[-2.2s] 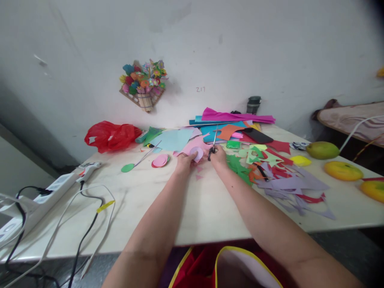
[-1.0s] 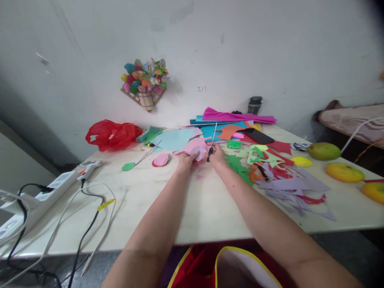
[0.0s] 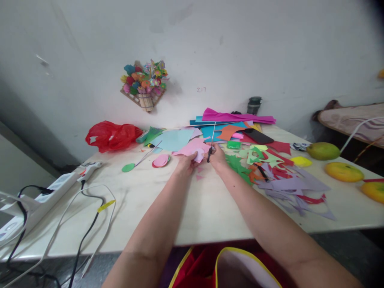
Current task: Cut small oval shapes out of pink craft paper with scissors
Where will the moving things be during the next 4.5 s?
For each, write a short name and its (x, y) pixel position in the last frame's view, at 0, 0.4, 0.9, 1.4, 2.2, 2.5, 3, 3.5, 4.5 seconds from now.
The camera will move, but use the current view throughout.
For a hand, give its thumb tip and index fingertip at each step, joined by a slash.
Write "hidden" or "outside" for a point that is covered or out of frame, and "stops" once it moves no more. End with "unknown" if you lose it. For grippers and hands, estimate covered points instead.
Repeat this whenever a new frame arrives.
black-handled scissors: (211, 148) (212, 149) (212, 158) (207, 162) stops
left hand: (198, 152)/(197, 151) (192, 150)/(191, 151) (187, 149)/(187, 149) (189, 150)/(188, 150) stops
right hand: (201, 152)/(206, 145) (201, 148)/(208, 148) (203, 155)/(208, 162) (200, 159)/(202, 164) (196, 157)/(201, 163) (195, 159)/(201, 164) stops

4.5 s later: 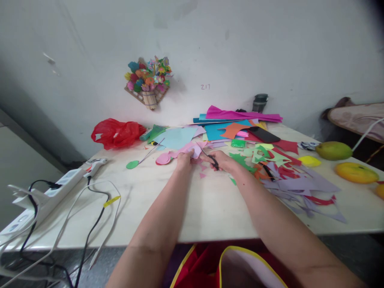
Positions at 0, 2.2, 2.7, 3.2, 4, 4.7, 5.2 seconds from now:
right hand: (200, 159)/(207, 162) (205, 159)/(212, 162) (206, 160)/(213, 163) (207, 160)/(213, 163) (208, 160)/(216, 162) (208, 162)/(215, 163) (207, 161)/(211, 163)

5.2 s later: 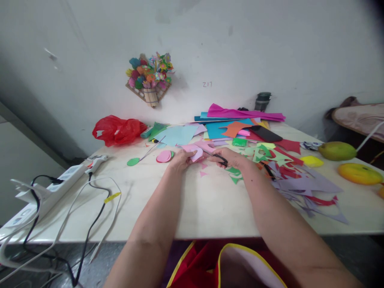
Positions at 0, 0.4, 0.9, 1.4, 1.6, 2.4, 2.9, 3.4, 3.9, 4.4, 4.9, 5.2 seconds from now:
black-handled scissors: (218, 158) (218, 158) (220, 158) (221, 157) (221, 157) (220, 158) (220, 158) (220, 158) (220, 158) (220, 158) (225, 157) (220, 146)
right hand: (207, 159)/(212, 162) (207, 160)/(211, 161) (209, 160)/(212, 161) (211, 161)/(215, 162) (211, 162)/(215, 162) (209, 162)/(217, 162) (208, 162)/(216, 162) (208, 162)/(215, 162) (210, 163)/(218, 162) (212, 163)/(219, 163) (220, 162)/(227, 164) (216, 154)/(216, 149)

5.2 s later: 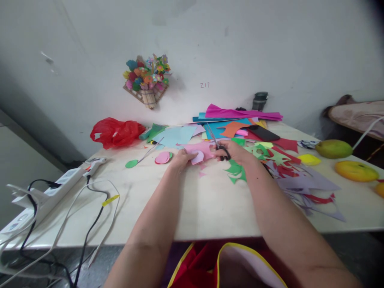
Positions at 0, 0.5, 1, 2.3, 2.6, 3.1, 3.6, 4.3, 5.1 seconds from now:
black-handled scissors: (218, 146) (210, 151) (209, 150) hidden (212, 149) (219, 156) stops
left hand: (199, 154)/(197, 153) (204, 159)/(204, 155) (205, 159)/(204, 155) (207, 148)/(204, 148) (200, 148)/(198, 148) (195, 148)/(194, 146) (196, 149)/(196, 146) (199, 151)/(199, 147) (200, 152)/(201, 150)
right hand: (214, 154)/(214, 150) (205, 157)/(206, 151) (206, 157)/(205, 150) unknown

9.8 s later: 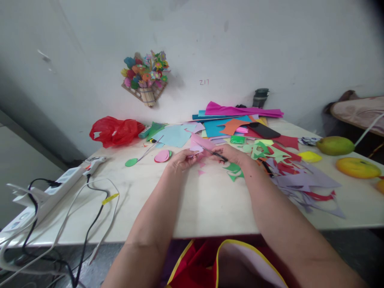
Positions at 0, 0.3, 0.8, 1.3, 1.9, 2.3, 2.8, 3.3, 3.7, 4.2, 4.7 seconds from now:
black-handled scissors: (217, 154) (217, 154) (217, 155) (218, 155) (218, 155) (218, 155) (218, 155) (221, 155) (224, 155) (216, 146) (209, 148)
pink paper with lilac oval template: (199, 146) (199, 146) (198, 147) (199, 147) (200, 148) (200, 148) (200, 148) (199, 147) (195, 150) (199, 151) (200, 154)
left hand: (196, 154)/(196, 150) (196, 153)/(196, 150) (196, 154)/(196, 151) (196, 155)/(196, 152) (197, 156)/(198, 153) (198, 156)/(198, 153) (197, 156)/(198, 153) (198, 156)/(198, 152) (199, 155)/(197, 150) (200, 156)/(198, 151) (204, 158)/(203, 152)
right hand: (209, 158)/(210, 158) (208, 158)/(211, 160) (209, 159)/(210, 160) (210, 160)/(211, 160) (211, 160)/(212, 161) (212, 160)/(213, 161) (212, 161)/(212, 160) (216, 160)/(220, 162) (219, 160)/(223, 161) (211, 152)/(212, 146) (204, 155)/(203, 145)

